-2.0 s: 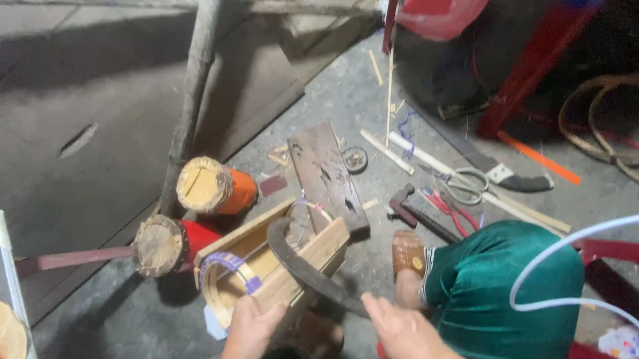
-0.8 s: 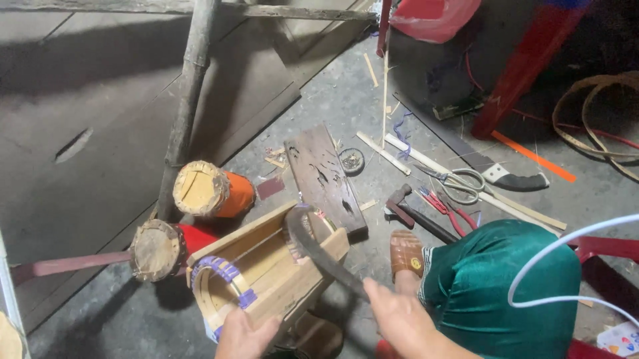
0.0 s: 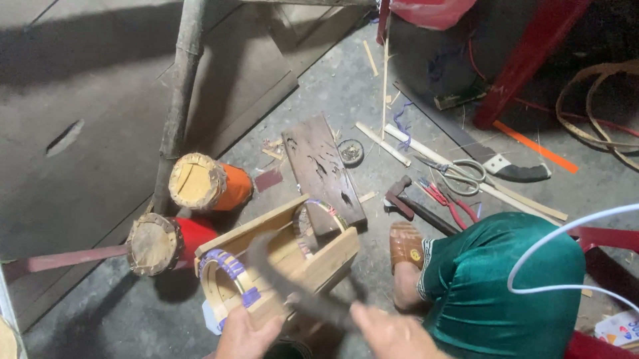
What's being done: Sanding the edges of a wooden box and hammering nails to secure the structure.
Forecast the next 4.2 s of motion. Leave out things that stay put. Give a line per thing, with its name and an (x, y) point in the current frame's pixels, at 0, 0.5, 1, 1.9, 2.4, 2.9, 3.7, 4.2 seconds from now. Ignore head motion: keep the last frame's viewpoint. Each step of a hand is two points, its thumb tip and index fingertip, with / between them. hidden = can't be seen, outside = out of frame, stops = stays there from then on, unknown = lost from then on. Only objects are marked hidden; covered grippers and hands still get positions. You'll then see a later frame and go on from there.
wooden slatted box frame with hoops: (278, 265) (273, 263) (275, 263) (271, 272) (270, 266) (269, 260) (321, 180) (321, 181)
curved billhook knife: (305, 297) (315, 270) (316, 276) (328, 265) (348, 241) (412, 228) (439, 146) (425, 160)
left hand: (282, 317)/(284, 296) (280, 322)/(270, 299) (278, 325)/(271, 301) (266, 329)/(247, 309) unknown
right hand: (372, 330)/(358, 301) (378, 335)/(359, 295) (371, 346)/(356, 301) (382, 306)/(367, 286) (394, 287)/(383, 268) (421, 269)/(410, 250) (451, 199)/(434, 196) (434, 238)/(417, 232)

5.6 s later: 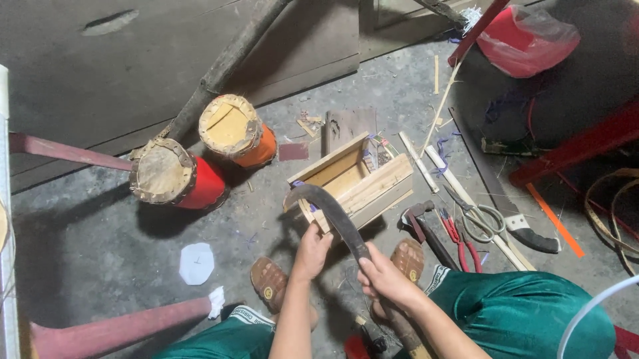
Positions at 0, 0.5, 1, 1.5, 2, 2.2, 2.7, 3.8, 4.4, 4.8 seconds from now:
wooden slatted box frame with hoops: (351, 183) (357, 184) (352, 187) (349, 186) (342, 186) (346, 175) (347, 170) (340, 174) (355, 173) (354, 168)
curved billhook knife: (351, 237) (355, 236) (390, 215) (344, 241) (414, 200) (522, 175) (499, 214) (472, 188) stops
small maroon sandpaper piece: hidden hidden hidden hidden hidden hidden hidden (424, 211) (458, 173) (388, 144)
left hand: (332, 233)/(333, 221) (334, 234)/(337, 222) (328, 223)/(325, 212) (318, 218)/(320, 218) (312, 216)/(310, 208) (318, 206)/(317, 199) (312, 200)/(308, 192) (300, 199)/(299, 200) (336, 215)/(333, 200) (358, 215)/(357, 198)
right hand: (358, 261)/(352, 256) (361, 258)/(354, 255) (397, 259)/(398, 222) (377, 278)/(355, 246) (424, 252)/(422, 215) (509, 251)/(527, 204) (492, 241)/(501, 224) (441, 201)/(443, 196) (461, 181)/(451, 166) (399, 151)/(391, 141)

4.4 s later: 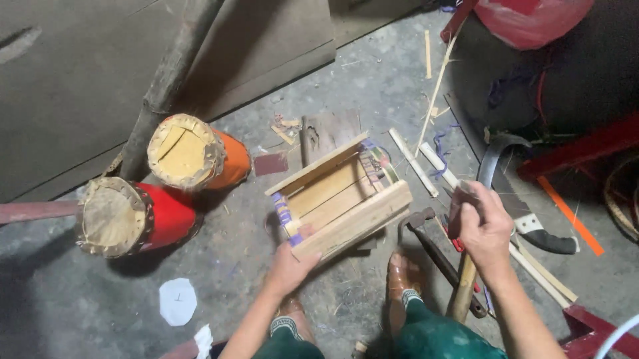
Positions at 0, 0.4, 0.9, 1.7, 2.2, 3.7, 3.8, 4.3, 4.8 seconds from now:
wooden slatted box frame with hoops: (339, 199) (338, 193) (350, 190) (342, 187) (349, 184) (336, 186) (338, 184) stops
small maroon sandpaper piece: (461, 199) (374, 170) (334, 227) (395, 169) (331, 231) (386, 157) (366, 173) (348, 164) (354, 154)
left hand: (321, 253)/(317, 233) (346, 251)/(344, 229) (349, 249)/(349, 240) (344, 246)/(345, 235) (347, 244)/(347, 243) (312, 221)/(324, 216) (309, 220)/(324, 216) (307, 227)/(324, 227) (305, 225)/(324, 221)
right hand: (466, 209)/(453, 191) (387, 178)/(377, 167) (361, 234)/(341, 215) (415, 191)/(388, 165) (365, 232)/(340, 209) (397, 185)/(374, 163) (379, 210)/(355, 184) (366, 172)/(348, 158) (355, 165)/(351, 155)

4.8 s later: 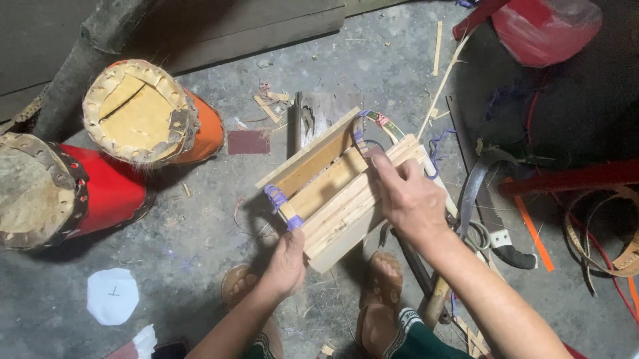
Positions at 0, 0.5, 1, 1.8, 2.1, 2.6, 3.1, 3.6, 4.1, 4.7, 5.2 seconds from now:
small maroon sandpaper piece: (374, 157) (301, 233) (300, 241) (398, 143) (381, 167) (354, 195) (395, 176) (362, 202) (330, 226) (407, 158) (384, 161)
left hand: (295, 230)/(311, 221) (276, 228)/(326, 211) (332, 259)/(337, 224) (331, 259)/(333, 226) (327, 257)/(329, 223) (326, 254)/(331, 224) (294, 238)/(308, 225) (294, 231)/(311, 222) (291, 233)/(307, 223) (319, 233)/(316, 220) (325, 251)/(319, 225)
right hand: (373, 170)/(371, 158) (320, 227)/(319, 220) (321, 260)/(301, 235) (395, 169)/(382, 151) (370, 191)/(361, 171) (382, 200)/(367, 185) (391, 201)/(386, 185) (365, 215)/(364, 214) (341, 234)/(341, 227) (412, 173)/(407, 171) (378, 181)/(363, 163)

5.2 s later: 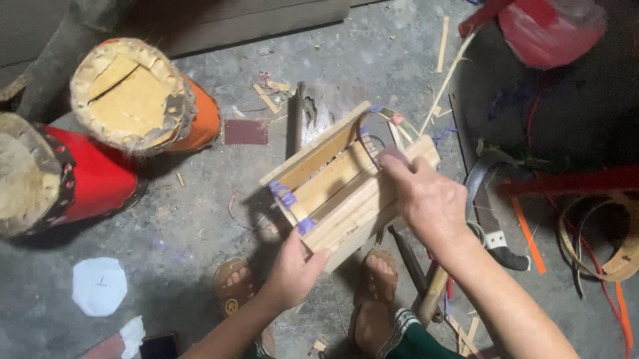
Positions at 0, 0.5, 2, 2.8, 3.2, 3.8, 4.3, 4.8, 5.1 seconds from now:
wooden slatted box frame with hoops: (347, 185) (360, 180) (364, 179) (361, 177) (361, 176) (363, 175) (364, 177) (373, 185) (371, 200)
small maroon sandpaper piece: (391, 158) (379, 165) (385, 161) (391, 162) (390, 161) (386, 161) (383, 163) (381, 161) (381, 173)
black smartphone: (159, 348) (159, 348) (173, 343) (173, 325) (173, 322) (171, 325) (171, 318) stops
left hand: (327, 249)/(320, 223) (219, 284)/(217, 263) (194, 350)/(162, 356) (191, 323)/(151, 330) (192, 318)/(154, 324) (193, 340)/(180, 341) (249, 354)/(261, 322) outside outside
right hand: (384, 179)/(369, 159) (385, 189)/(378, 168) (391, 192)/(387, 169) (397, 192)/(392, 171) (397, 193)/(391, 169) (393, 192)/(390, 169) (384, 189)/(380, 171) (379, 181)/(375, 165) (381, 192)/(371, 180)

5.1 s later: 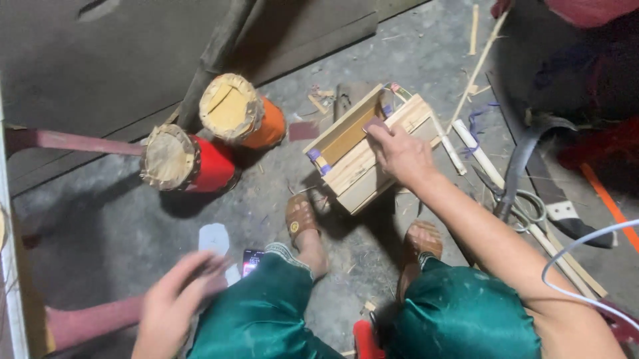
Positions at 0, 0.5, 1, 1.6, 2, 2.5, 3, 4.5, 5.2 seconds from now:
wooden slatted box frame with hoops: (369, 148) (357, 143) stops
small maroon sandpaper piece: (373, 126) (384, 97) (367, 130) (400, 104) (407, 99) (365, 135) (343, 178) (334, 176) (355, 158)
left hand: (211, 274)/(216, 257) (356, 195)/(356, 174) (354, 190)/(358, 173) (355, 194)/(359, 180) (358, 195)/(362, 180) (350, 190)/(355, 173) (325, 171)/(351, 168) (324, 176)/(348, 174) (323, 176)/(351, 173)
right hand: (374, 139)/(368, 133) (401, 126)/(387, 108) (386, 148)/(366, 132) (410, 128)/(389, 110) (404, 126)/(391, 110) (386, 143)/(367, 128) (352, 176)/(349, 169) (341, 169)/(342, 178) (376, 154)/(363, 137)

